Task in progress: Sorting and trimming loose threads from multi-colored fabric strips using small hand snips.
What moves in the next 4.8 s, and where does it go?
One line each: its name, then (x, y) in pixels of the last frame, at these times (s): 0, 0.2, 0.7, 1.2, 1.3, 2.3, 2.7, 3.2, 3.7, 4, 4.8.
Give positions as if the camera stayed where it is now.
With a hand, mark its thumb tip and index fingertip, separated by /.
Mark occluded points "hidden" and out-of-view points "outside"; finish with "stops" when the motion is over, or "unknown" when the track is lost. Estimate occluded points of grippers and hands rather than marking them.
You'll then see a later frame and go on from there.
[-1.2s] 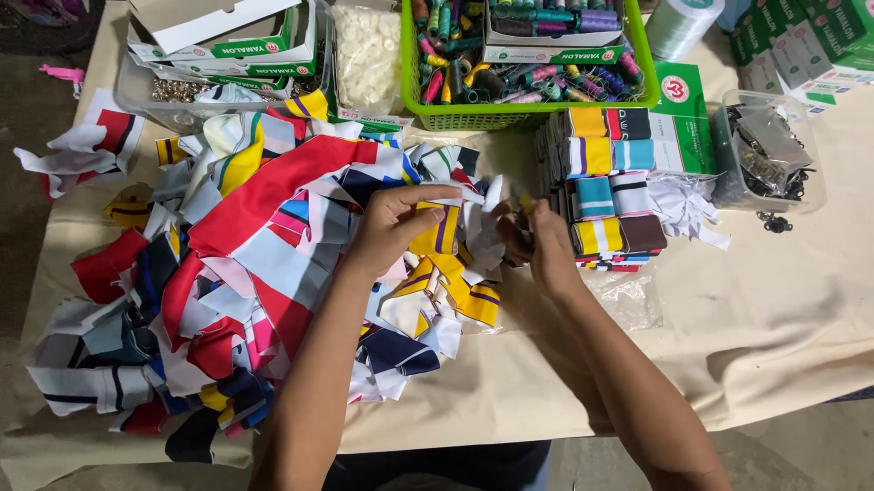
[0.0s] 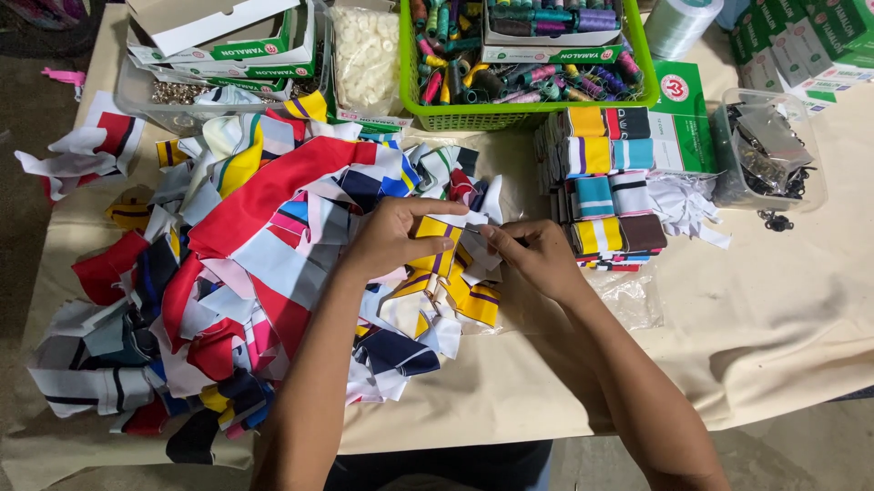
yellow purple-striped fabric strip with white edge: (440, 241) (439, 242) (438, 242) (438, 242) (436, 242) (438, 243) (447, 248) (448, 249) (452, 252) stops
left hand: (455, 245)/(468, 208) (455, 250)/(468, 213) (455, 247)/(469, 212) (457, 240)/(468, 203) (456, 240)/(468, 201) (460, 248)/(471, 208) (467, 248)/(480, 212) (466, 254)/(481, 213) (465, 259)/(480, 221) (467, 260)/(483, 218) (472, 264)/(489, 218)

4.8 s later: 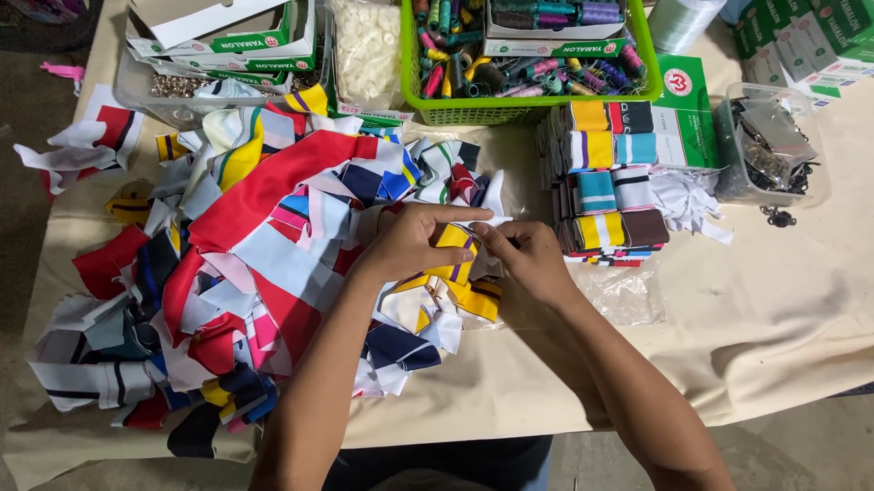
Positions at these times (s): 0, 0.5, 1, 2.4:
small hand snips: (478, 233) (478, 234) (480, 238) (519, 224)
right hand: (474, 223)/(485, 261) (473, 223)/(484, 260) (471, 227)/(479, 261) (488, 223)/(495, 201)

